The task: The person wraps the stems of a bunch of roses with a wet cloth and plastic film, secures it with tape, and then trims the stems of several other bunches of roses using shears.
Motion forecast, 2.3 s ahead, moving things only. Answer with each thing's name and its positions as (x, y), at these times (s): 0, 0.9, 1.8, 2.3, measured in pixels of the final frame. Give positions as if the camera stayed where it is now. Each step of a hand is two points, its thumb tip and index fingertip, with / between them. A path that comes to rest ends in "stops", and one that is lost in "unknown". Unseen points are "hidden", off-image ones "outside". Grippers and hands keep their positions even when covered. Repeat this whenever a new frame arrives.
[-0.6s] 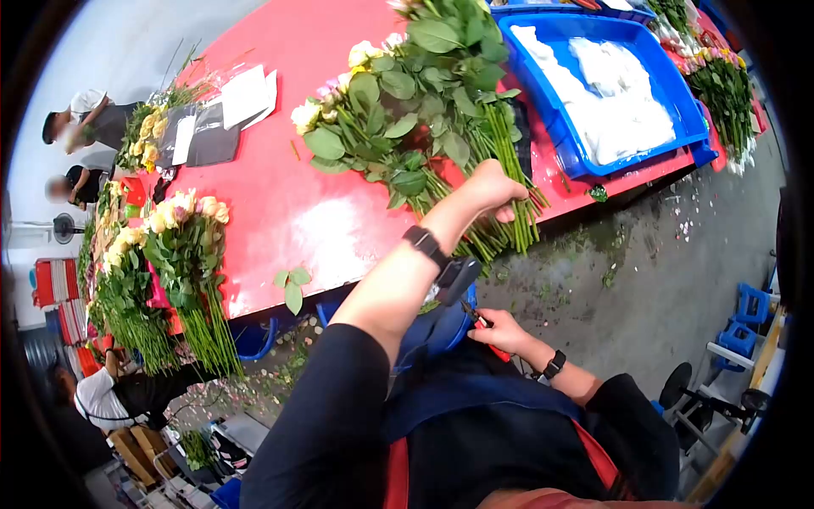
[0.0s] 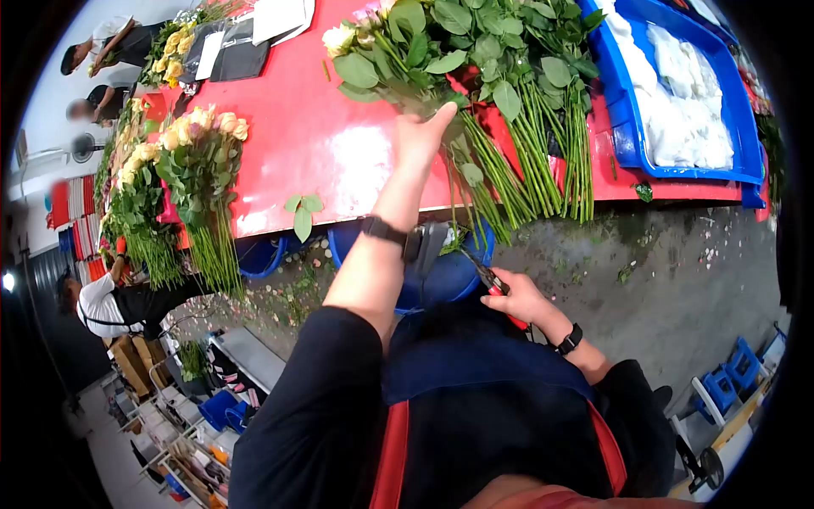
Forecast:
red-handled pruning shears: (501, 293) (484, 309) (330, 187) (330, 187)
bunch of pale roses with trimmed stems: (477, 89) (497, 69) (377, 95) (377, 95)
bunch of peach and yellow roses: (207, 185) (207, 185) (180, 209) (194, 180)
left hand: (451, 119)/(434, 125) (552, 69)/(531, 66) (187, 221)/(177, 216) (194, 200)/(194, 197)
right hand: (486, 302)/(490, 278) (473, 320)/(475, 285) (298, 194)/(303, 181) (216, 182)/(218, 180)

